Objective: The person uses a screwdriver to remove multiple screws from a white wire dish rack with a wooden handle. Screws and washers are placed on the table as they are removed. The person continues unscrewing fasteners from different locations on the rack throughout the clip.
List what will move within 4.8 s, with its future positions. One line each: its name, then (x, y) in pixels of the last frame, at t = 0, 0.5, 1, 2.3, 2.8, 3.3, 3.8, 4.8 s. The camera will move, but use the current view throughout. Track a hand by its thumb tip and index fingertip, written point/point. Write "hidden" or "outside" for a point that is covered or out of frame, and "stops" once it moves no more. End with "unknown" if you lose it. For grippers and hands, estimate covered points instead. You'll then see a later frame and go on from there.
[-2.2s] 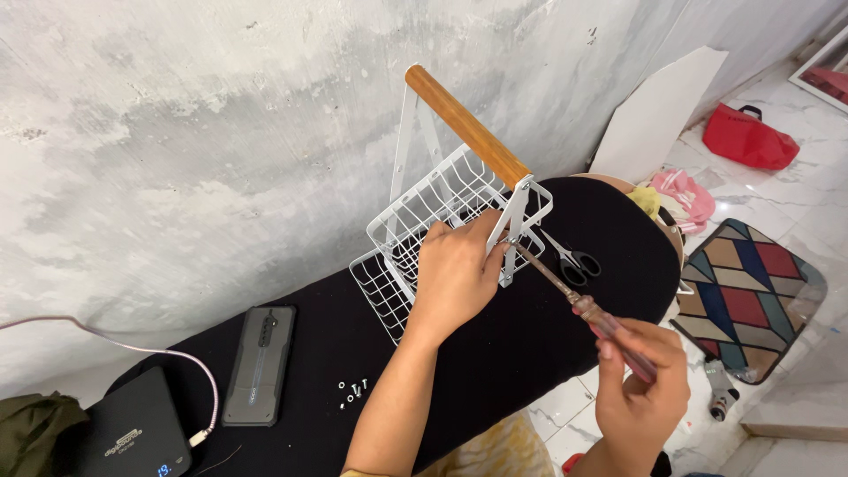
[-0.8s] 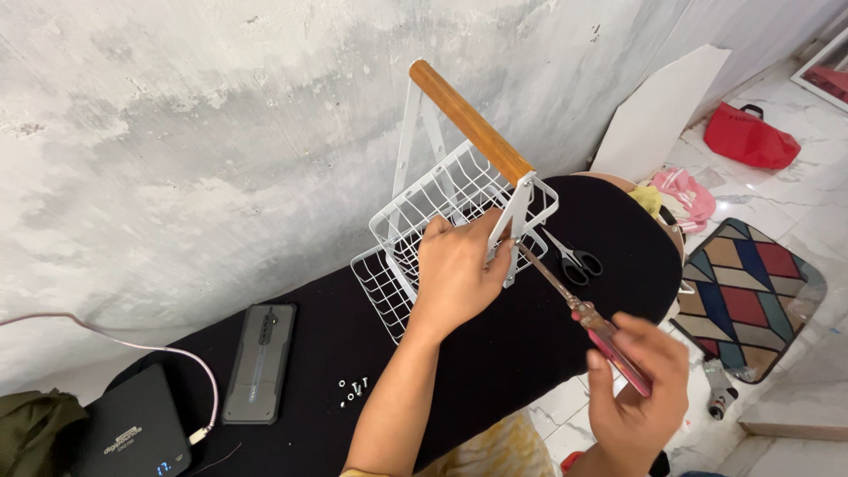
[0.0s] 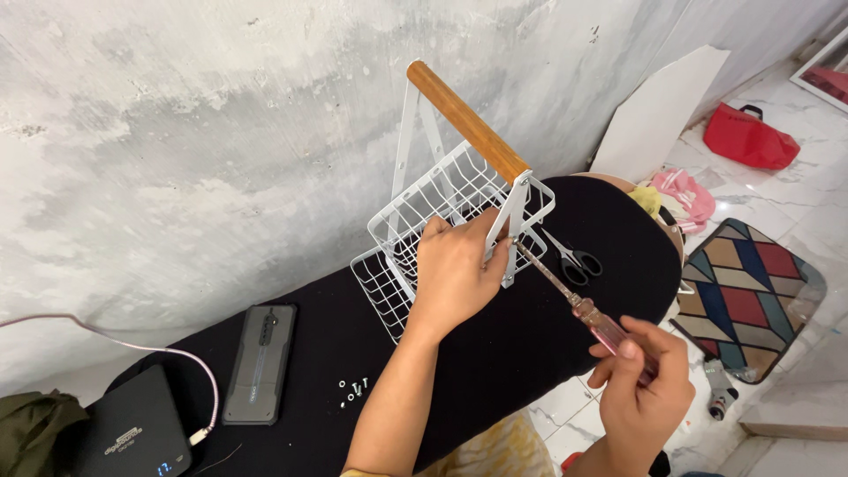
pink-handled screwdriver: (584, 309) (590, 307) (589, 312) (592, 309) (590, 309) (588, 307) (590, 307) (580, 280)
right hand: (627, 336)/(629, 324) (619, 343)/(648, 324) (608, 343)/(652, 329) (624, 336)/(645, 324) (606, 345)/(652, 338) (603, 344)/(620, 343) (607, 342)/(621, 340) (607, 314)/(564, 285)

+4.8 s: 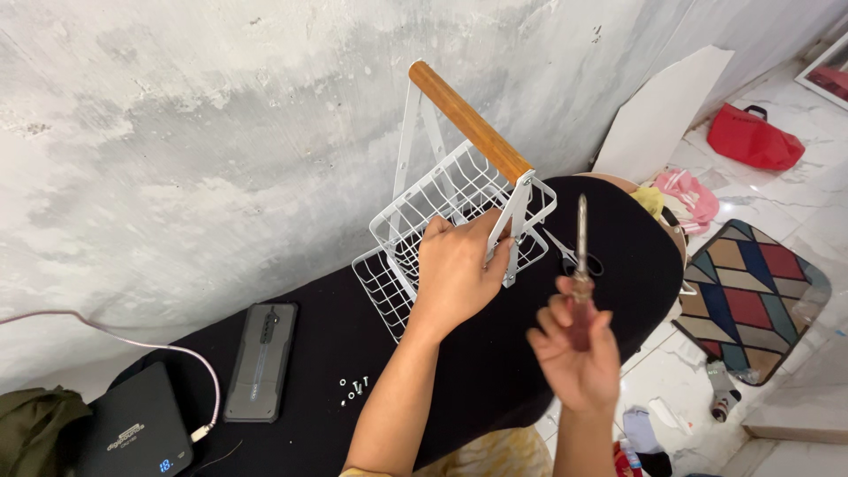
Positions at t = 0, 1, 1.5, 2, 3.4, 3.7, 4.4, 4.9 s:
pink-handled screwdriver: (582, 281) (568, 257) (577, 275) (573, 288) (556, 314) (466, 341) (351, 370) (360, 368)
small white wire basket: (456, 203) (457, 202) (459, 208) (470, 223) (483, 249) stops
small silver screw: (515, 241) (520, 249) (524, 268) (519, 288) (501, 313) hidden hidden hidden
left hand: (508, 241)/(508, 232) (510, 244)/(507, 232) (512, 242)/(507, 231) (506, 265)/(489, 237) (445, 227)/(441, 216) (356, 308)/(350, 301) (334, 390)/(326, 385) (341, 396)/(333, 376)
right hand: (608, 315)/(566, 286) (519, 252)/(529, 250) (524, 270)/(533, 266) (521, 285)/(527, 285) (504, 313)/(512, 312) (425, 361)/(432, 358) (355, 386)/(362, 374) (357, 384)/(363, 374)

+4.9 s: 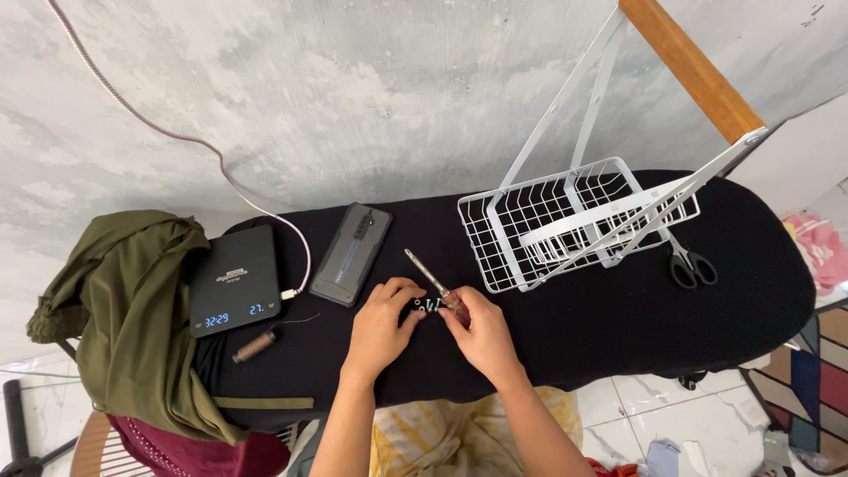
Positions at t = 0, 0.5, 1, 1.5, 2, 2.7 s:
pink-handled screwdriver: (448, 297) (452, 296) (487, 317) (617, 348) (741, 312) (751, 294)
small white wire basket: (610, 223) (610, 223) (610, 223) (615, 225) (590, 205) (481, 287)
black-handled scissors: (685, 260) (685, 260) (685, 260) (685, 260) (685, 260) (724, 283)
left hand: (425, 314)/(423, 294) (412, 304)/(414, 296) (441, 291)/(437, 270) (570, 241)/(568, 219) (532, 212)/(535, 211) (400, 322)/(390, 330)
right hand: (441, 309)/(449, 302) (445, 310)/(454, 304) (467, 319)/(472, 328) (582, 335)/(581, 341) (697, 303)/(710, 301) (713, 300)/(738, 295)

